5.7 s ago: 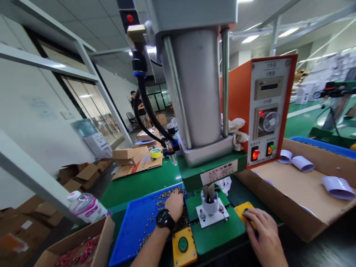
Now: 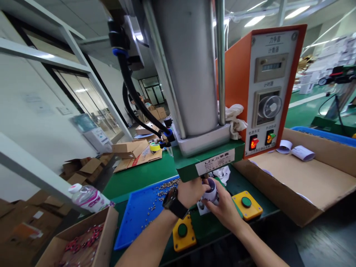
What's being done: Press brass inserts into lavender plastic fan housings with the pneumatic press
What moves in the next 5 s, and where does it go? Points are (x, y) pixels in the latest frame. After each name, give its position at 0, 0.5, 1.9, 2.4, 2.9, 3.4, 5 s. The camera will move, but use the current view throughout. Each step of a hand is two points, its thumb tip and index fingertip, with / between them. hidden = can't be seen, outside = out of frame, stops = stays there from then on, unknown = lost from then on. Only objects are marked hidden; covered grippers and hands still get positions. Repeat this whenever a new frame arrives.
lavender plastic fan housing: (210, 191) (210, 191) (212, 196) (229, 211) (237, 234) (234, 248) hidden
lavender plastic fan housing: (303, 153) (303, 153) (303, 153) (303, 153) (303, 153) (303, 153) (292, 141)
left hand: (208, 185)/(206, 184) (186, 248)/(189, 231) (181, 202)/(184, 204) (181, 202)/(185, 204) (183, 200)/(185, 202) (183, 201)/(185, 203) (178, 202)/(184, 202)
right hand: (204, 197)/(205, 179) (249, 215)/(246, 205) (208, 205)/(218, 180) (225, 211)/(235, 195) (229, 244)/(252, 210) (227, 266)/(244, 219) (286, 137)/(285, 137)

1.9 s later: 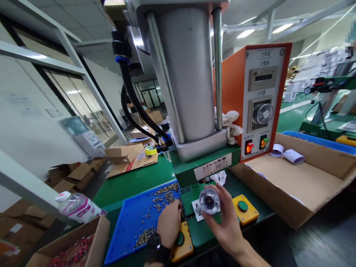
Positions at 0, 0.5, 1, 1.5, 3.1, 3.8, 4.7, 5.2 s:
lavender plastic fan housing: (209, 201) (227, 217) (236, 241) (233, 256) hidden hidden hidden hidden
lavender plastic fan housing: (294, 156) (294, 156) (294, 156) (294, 156) (284, 145) (205, 193) (206, 196) (206, 196)
left hand: (178, 209)/(181, 211) (178, 208)/(182, 211) (180, 207)/(182, 208) (180, 208)/(182, 209) (175, 209)/(181, 209) (178, 210)/(182, 211) (180, 244)/(186, 242) (175, 233)/(179, 231)
right hand: (205, 210)/(216, 185) (223, 217)/(233, 199) (228, 252)/(250, 215) outside/(242, 224) (278, 141)/(278, 142) (204, 199)/(200, 188) (238, 211)/(236, 199) (243, 214)/(240, 207)

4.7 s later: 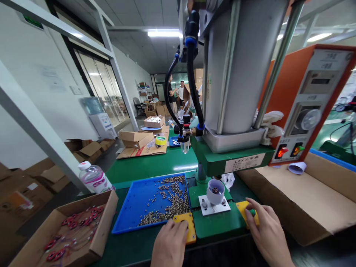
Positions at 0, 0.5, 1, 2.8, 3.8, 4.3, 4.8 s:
lavender plastic fan housing: (215, 191) (215, 191) (213, 190) (212, 191) (212, 191) (219, 184) (226, 254)
left hand: (184, 230)/(189, 230) (182, 218)/(185, 217) (201, 192)/(202, 192) unknown
right hand: (245, 212)/(244, 201) (250, 216)/(247, 209) (210, 198)/(214, 178) (247, 212)/(244, 207) unknown

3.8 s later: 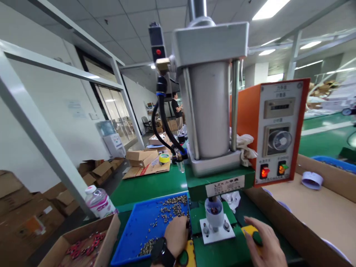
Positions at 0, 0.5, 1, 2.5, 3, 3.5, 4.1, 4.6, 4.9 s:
lavender plastic fan housing: (214, 213) (221, 206) outside hidden hidden hidden hidden hidden hidden
lavender plastic fan housing: (312, 180) (312, 180) (312, 180) hidden (227, 202) (217, 208) (218, 213) stops
left hand: (185, 230)/(188, 230) (186, 220)/(190, 223) (189, 221)/(193, 219) (189, 219)/(192, 222) (188, 222)/(190, 222) outside outside outside (192, 266)/(196, 266)

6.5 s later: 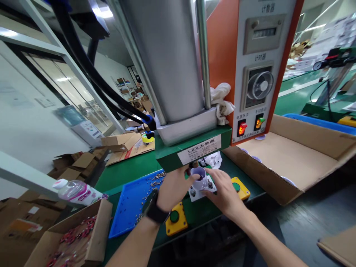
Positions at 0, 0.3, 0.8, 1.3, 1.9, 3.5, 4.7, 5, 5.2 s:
lavender plastic fan housing: (260, 137) (260, 137) (260, 137) (260, 137) (260, 137) hidden hidden hidden (210, 166)
left hand: (196, 175)/(194, 172) (177, 222)/(180, 211) (179, 223)/(180, 214) (169, 196)/(168, 192) (173, 194)/(173, 196) (172, 190)/(175, 191) (167, 190)/(172, 192) (172, 190)/(174, 192) (171, 192)/(173, 194)
right hand: (207, 188)/(204, 171) (232, 191)/(229, 187) (233, 192)/(230, 188) (233, 192)/(232, 180) (194, 184)/(196, 160) unknown

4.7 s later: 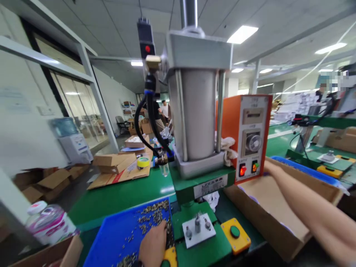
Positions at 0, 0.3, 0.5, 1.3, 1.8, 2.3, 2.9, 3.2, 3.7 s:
lavender plastic fan housing: hidden hidden (216, 201) (201, 211) (201, 214) (199, 215) (200, 218) (202, 213) (199, 213)

